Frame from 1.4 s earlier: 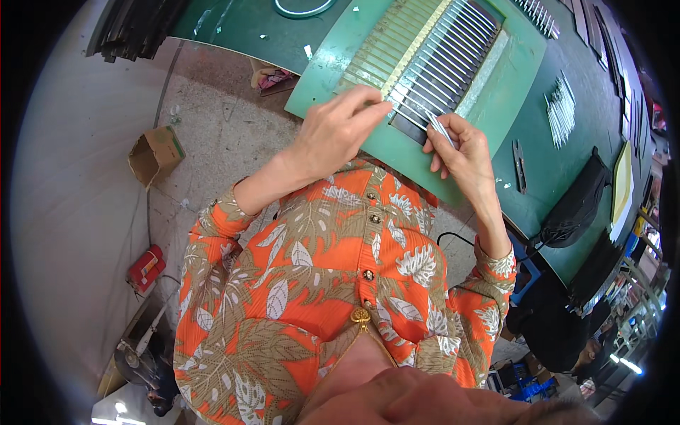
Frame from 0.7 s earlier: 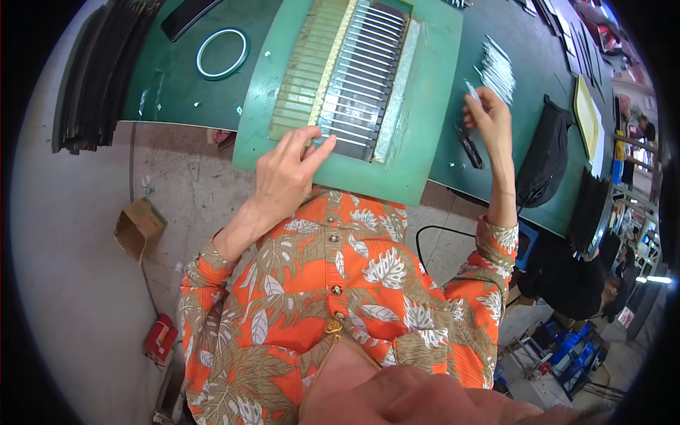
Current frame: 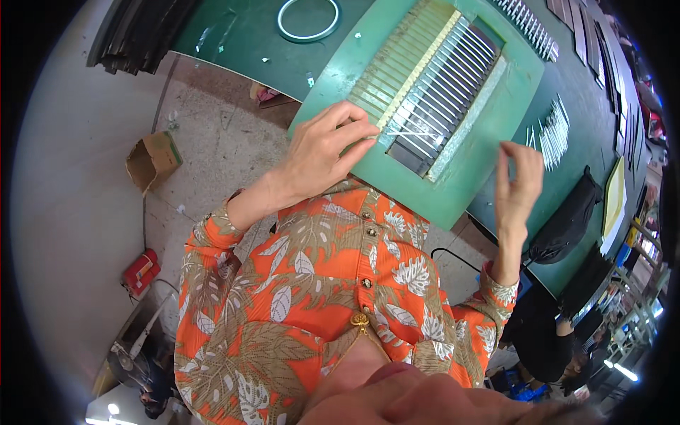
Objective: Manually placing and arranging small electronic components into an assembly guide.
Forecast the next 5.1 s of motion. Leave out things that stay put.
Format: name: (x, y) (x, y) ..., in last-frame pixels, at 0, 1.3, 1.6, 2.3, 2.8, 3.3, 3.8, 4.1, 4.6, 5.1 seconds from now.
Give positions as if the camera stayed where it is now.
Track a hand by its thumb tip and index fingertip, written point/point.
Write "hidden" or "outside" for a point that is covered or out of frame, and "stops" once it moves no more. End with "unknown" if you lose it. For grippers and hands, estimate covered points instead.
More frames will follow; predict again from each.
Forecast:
single silver metal pin: (409, 134) (398, 172) (405, 142) (411, 144) (412, 143) (420, 142) (404, 150) stops
roll of green tape: (309, 17) (309, 17) (309, 17) (309, 17) (309, 17) (309, 17) (309, 17) (304, 18) (377, 120) (441, 159)
black thread snips: (510, 185) (510, 185) (510, 185) (510, 185) (510, 185) (510, 185) (511, 182) (512, 193) (507, 171) (500, 158)
left hand: (365, 143)/(373, 132) (387, 165)/(390, 160) (381, 139)/(386, 127) (383, 146)/(400, 131) (393, 149)/(418, 136) (440, 154)/(471, 142) (308, 43)/(325, 22) (301, 18)/(319, 6) (464, 42)/(466, 50) (531, 143)/(525, 145)
right hand: (507, 151)/(508, 145) (428, 177)/(424, 178) (432, 154)/(430, 155) (431, 153)/(431, 154) (440, 149)/(445, 151) (520, 161)/(521, 159) (528, 199)/(538, 175) (527, 200)/(536, 175) (542, 131)/(525, 122) (540, 143)/(537, 130)

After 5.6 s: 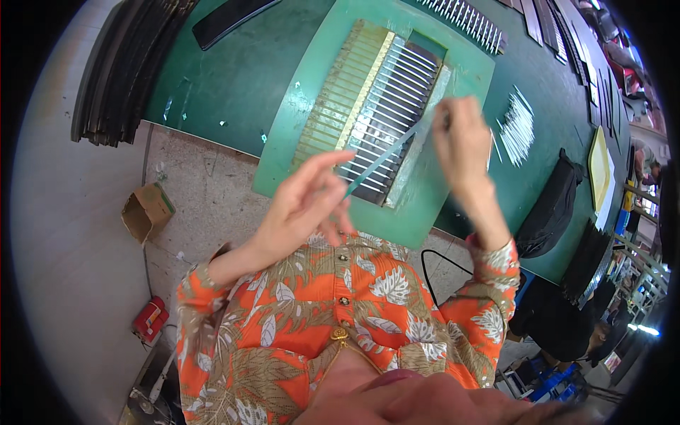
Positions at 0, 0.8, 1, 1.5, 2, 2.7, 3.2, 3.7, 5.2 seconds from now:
roll of green tape: (333, 207) (309, 262) (308, 261) (312, 258) (308, 251) (313, 245) (315, 244) (323, 241) (325, 231)
black thread snips: (445, 120) (438, 39) (436, 38) hidden hidden hidden hidden hidden hidden
left hand: (340, 187)/(352, 154) (281, 287)/(301, 244) (280, 280)/(301, 237) (297, 276)/(321, 237) (286, 263)/(313, 219) (304, 224)/(335, 183) (316, 227)/(345, 188) (341, 219)/(367, 178) (318, 176)/(346, 145)
right hand: (441, 115)/(444, 106) (392, 28)/(396, 29) (390, 26)/(395, 28) (401, 27)/(407, 26) (436, 24)/(425, 9) (451, 37)/(404, 26) (456, 43)/(408, 31) (468, 46)/(418, 28) (434, 47)/(392, 35)

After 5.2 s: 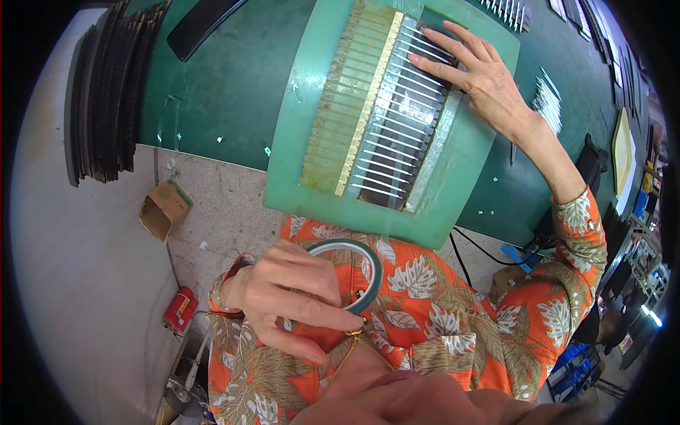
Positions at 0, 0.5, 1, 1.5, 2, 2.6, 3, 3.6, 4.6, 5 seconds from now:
roll of green tape: (343, 276) (348, 296) (352, 296) (336, 302) (311, 312) (300, 316) (307, 300) (317, 289) (307, 277) (306, 281)
left hand: (327, 359)/(353, 323) (341, 367)/(366, 336) (358, 350)/(384, 326) (342, 355)/(367, 334) (316, 355)/(336, 339) (301, 344)/(317, 328) (307, 313)/(320, 311) (315, 307)/(329, 301) (306, 295)/(320, 287) (308, 295)/(319, 293)
right hand: (472, 71)/(412, 57) (472, 84)/(423, 69) unknown

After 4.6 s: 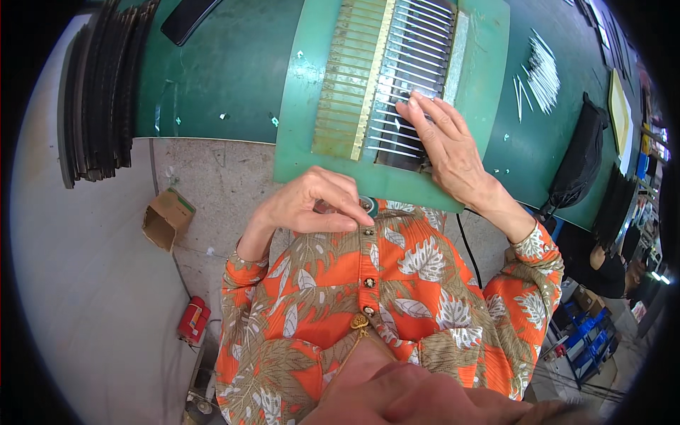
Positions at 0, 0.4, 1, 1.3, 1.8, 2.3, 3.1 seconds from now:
roll of green tape: (350, 208) (348, 216) (352, 234) (348, 239) (345, 240) (384, 301) (379, 303)
left hand: (352, 231)/(367, 221) (351, 235)/(365, 229) (356, 252)/(370, 240) (354, 257)/(368, 241) (350, 253)/(368, 236) (396, 291)/(405, 275) (395, 282)/(396, 276)
right hand: (431, 144)/(411, 98) (418, 158)/(403, 120) (417, 188)/(403, 155) (415, 198)/(396, 169) (413, 209)/(391, 178) (431, 273)/(417, 262) (430, 254)/(433, 242)

